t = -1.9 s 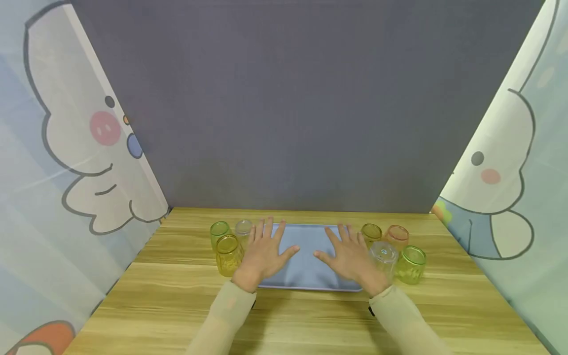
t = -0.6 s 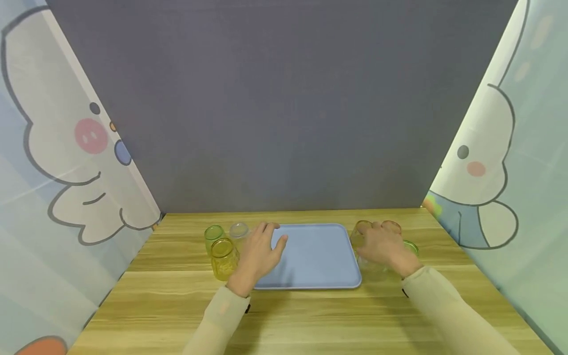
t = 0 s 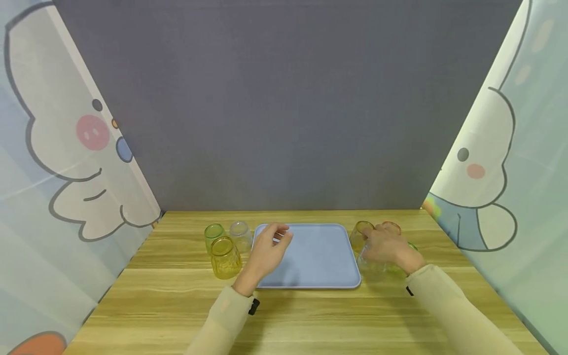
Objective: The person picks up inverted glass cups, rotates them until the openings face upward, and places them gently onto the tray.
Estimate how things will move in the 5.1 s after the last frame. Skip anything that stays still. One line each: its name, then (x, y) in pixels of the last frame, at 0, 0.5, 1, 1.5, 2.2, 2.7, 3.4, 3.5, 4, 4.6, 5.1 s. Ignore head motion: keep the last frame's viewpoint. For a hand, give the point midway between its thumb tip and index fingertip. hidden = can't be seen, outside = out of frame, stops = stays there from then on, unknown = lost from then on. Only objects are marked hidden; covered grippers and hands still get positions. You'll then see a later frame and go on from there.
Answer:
large clear glass cup: (373, 260) (372, 257) (371, 253) (367, 247) (352, 242) (343, 239) (336, 236) (335, 236) (328, 237) (321, 237) (317, 239)
left hand: (291, 234) (295, 235) (299, 236) (302, 235) (308, 235) (310, 231) (311, 233) (310, 233) (309, 234) (303, 230) (301, 232)
right hand: (370, 253) (371, 254) (377, 246) (373, 243) (365, 234) (359, 231) (352, 232) (351, 234) (343, 233) (333, 232) (331, 233)

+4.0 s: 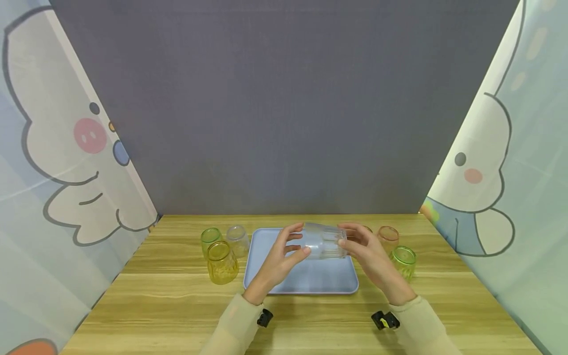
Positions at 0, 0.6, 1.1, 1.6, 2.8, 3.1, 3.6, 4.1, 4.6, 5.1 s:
large clear glass cup: (324, 242) (317, 241) (313, 243) (308, 244) (294, 247) (287, 244) (278, 237) (272, 234) (266, 231) (263, 231)
left hand: (306, 238) (300, 235) (298, 236) (296, 238) (292, 242) (286, 240) (277, 233) (275, 232) (268, 228) (264, 226)
right hand: (340, 237) (330, 236) (328, 237) (325, 239) (321, 249) (325, 249) (334, 247) (342, 240) (351, 234) (356, 231)

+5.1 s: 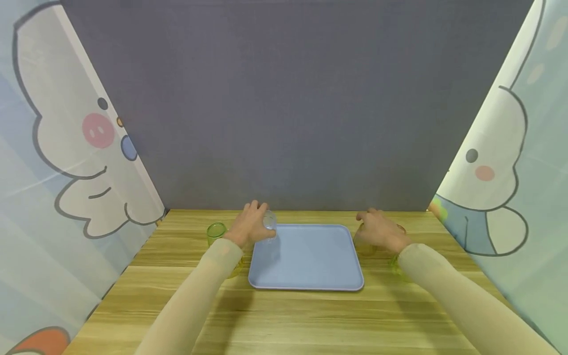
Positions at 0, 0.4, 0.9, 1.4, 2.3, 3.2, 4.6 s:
small olive-amber glass cup: (363, 241) (362, 240) (362, 239) (361, 239) (364, 237) (357, 233) (340, 225)
right hand: (362, 228) (362, 230) (363, 232) (362, 231) (363, 231) (361, 225) (348, 216)

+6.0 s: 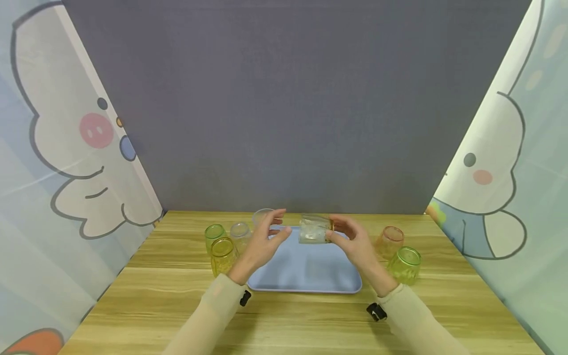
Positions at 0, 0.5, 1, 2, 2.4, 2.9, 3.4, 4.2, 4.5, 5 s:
small olive-amber glass cup: (315, 230) (306, 236) (303, 242) (301, 245) (300, 247) (297, 248) (291, 244) (276, 244) (272, 245) (267, 247)
left hand: (287, 222) (289, 228) (292, 234) (290, 239) (290, 241) (288, 242) (287, 240) (277, 238) (274, 240) (270, 244)
right hand: (328, 228) (319, 236) (315, 240) (312, 244) (315, 248) (336, 248) (359, 244) (380, 254) (387, 256) (398, 260)

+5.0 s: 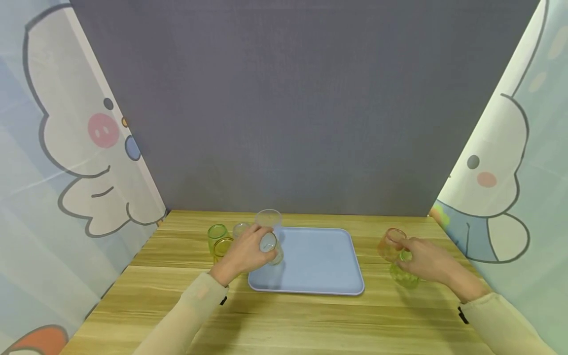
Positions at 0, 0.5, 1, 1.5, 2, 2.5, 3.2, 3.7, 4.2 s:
wide green glass cup: (406, 268) (405, 269) (406, 269) (406, 267) (406, 267) (406, 267) (404, 267) (400, 263) (392, 257)

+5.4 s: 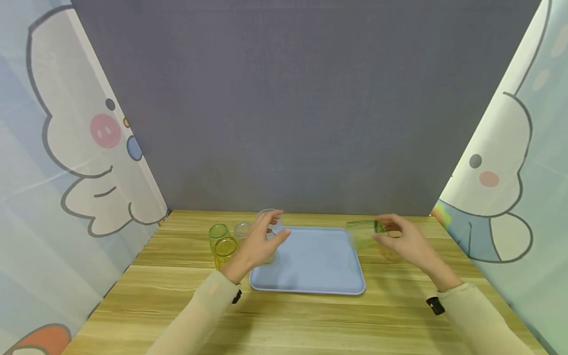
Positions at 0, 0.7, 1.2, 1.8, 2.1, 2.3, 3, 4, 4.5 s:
wide green glass cup: (366, 236) (354, 230) (342, 230) (337, 230) (333, 232) (330, 234) (325, 235) (318, 238) (316, 241)
left hand: (286, 224) (287, 222) (286, 223) (289, 225) (290, 227) (292, 228) (297, 230) (304, 235) (305, 235)
right hand: (378, 229) (371, 228) (357, 229) (353, 231) (349, 232) (346, 234) (341, 235) (333, 239) (330, 241)

